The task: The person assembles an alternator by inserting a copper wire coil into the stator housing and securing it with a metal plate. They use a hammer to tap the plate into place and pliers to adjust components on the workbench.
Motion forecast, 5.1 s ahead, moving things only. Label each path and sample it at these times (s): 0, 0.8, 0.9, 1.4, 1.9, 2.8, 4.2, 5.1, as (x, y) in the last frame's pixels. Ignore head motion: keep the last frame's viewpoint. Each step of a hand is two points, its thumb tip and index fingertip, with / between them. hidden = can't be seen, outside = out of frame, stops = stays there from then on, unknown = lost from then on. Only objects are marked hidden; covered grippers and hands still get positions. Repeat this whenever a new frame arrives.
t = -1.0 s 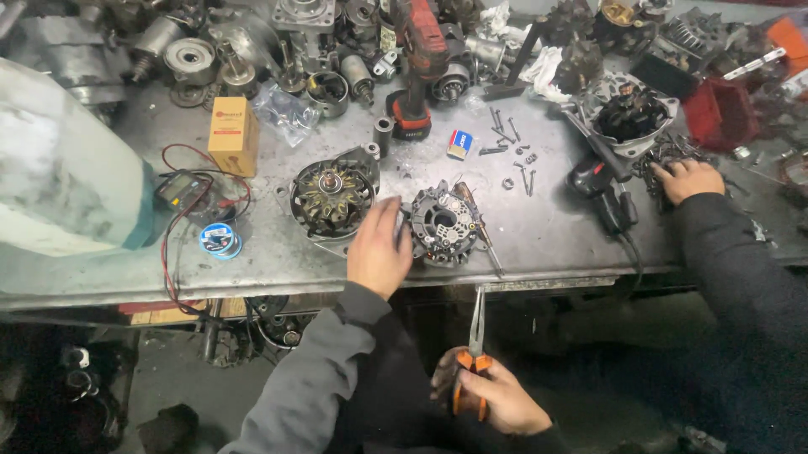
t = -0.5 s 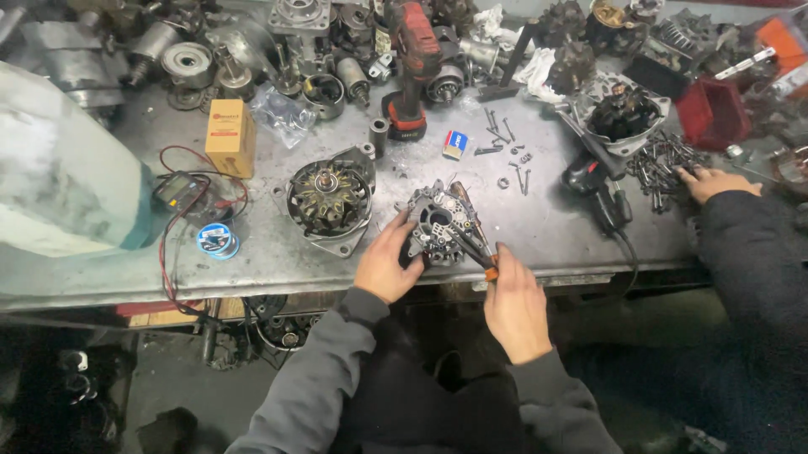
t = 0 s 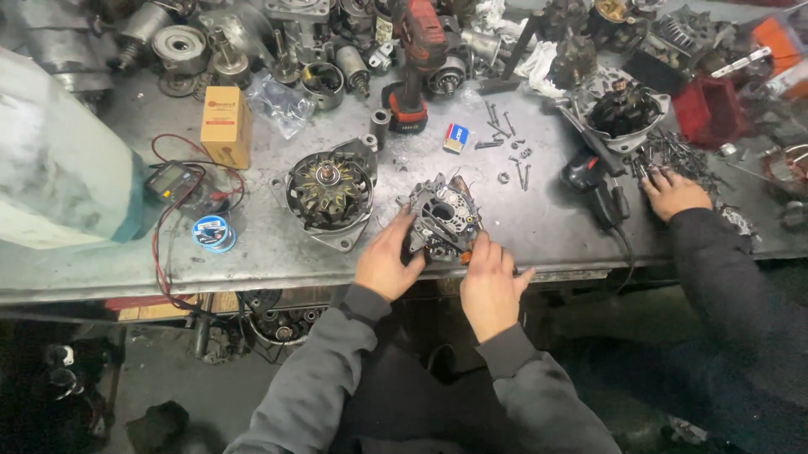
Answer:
orange-handled long-nose pliers: (468, 250) (491, 236) (499, 229) (518, 220) (523, 225) (512, 287) (482, 253) (482, 248)
left hand: (420, 255)/(413, 214) (424, 255)/(414, 214) (432, 254)/(419, 214) (456, 248)/(453, 238) (453, 250)/(454, 234) (458, 261)/(441, 210) (422, 262)/(432, 186) (476, 229)/(472, 218)
right hand: (478, 265)/(485, 235) (489, 248)/(498, 234) (497, 242)/(506, 227) (518, 236)/(526, 213) (520, 247)/(516, 233) (511, 308)/(512, 275) (492, 264)/(502, 244) (492, 260)/(493, 242)

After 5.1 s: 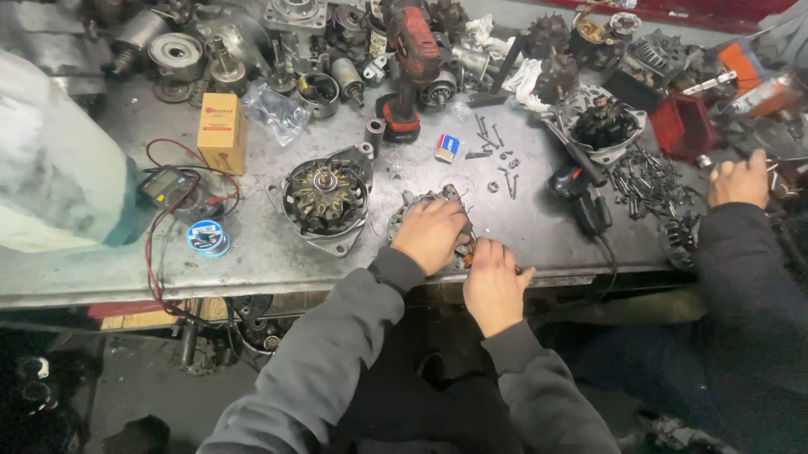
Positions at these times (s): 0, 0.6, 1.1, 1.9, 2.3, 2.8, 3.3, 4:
orange-handled long-nose pliers: (468, 259) (472, 254) (513, 278) (498, 305) (501, 288) (505, 291) (509, 332) (501, 348)
left hand: (463, 240)/(460, 229) (461, 236)/(457, 223) (434, 231)/(432, 211) (446, 258)/(446, 248) (459, 276)/(424, 219) (446, 262)/(424, 221) (454, 264)/(453, 249) (454, 266)/(452, 246)
right hand: (479, 269)/(479, 252) (479, 262)/(486, 250) (502, 282)/(519, 272) (488, 307)/(499, 294) (495, 297)/(509, 283) (511, 306)/(518, 276) (506, 337)/(516, 324) (495, 355)/(504, 340)

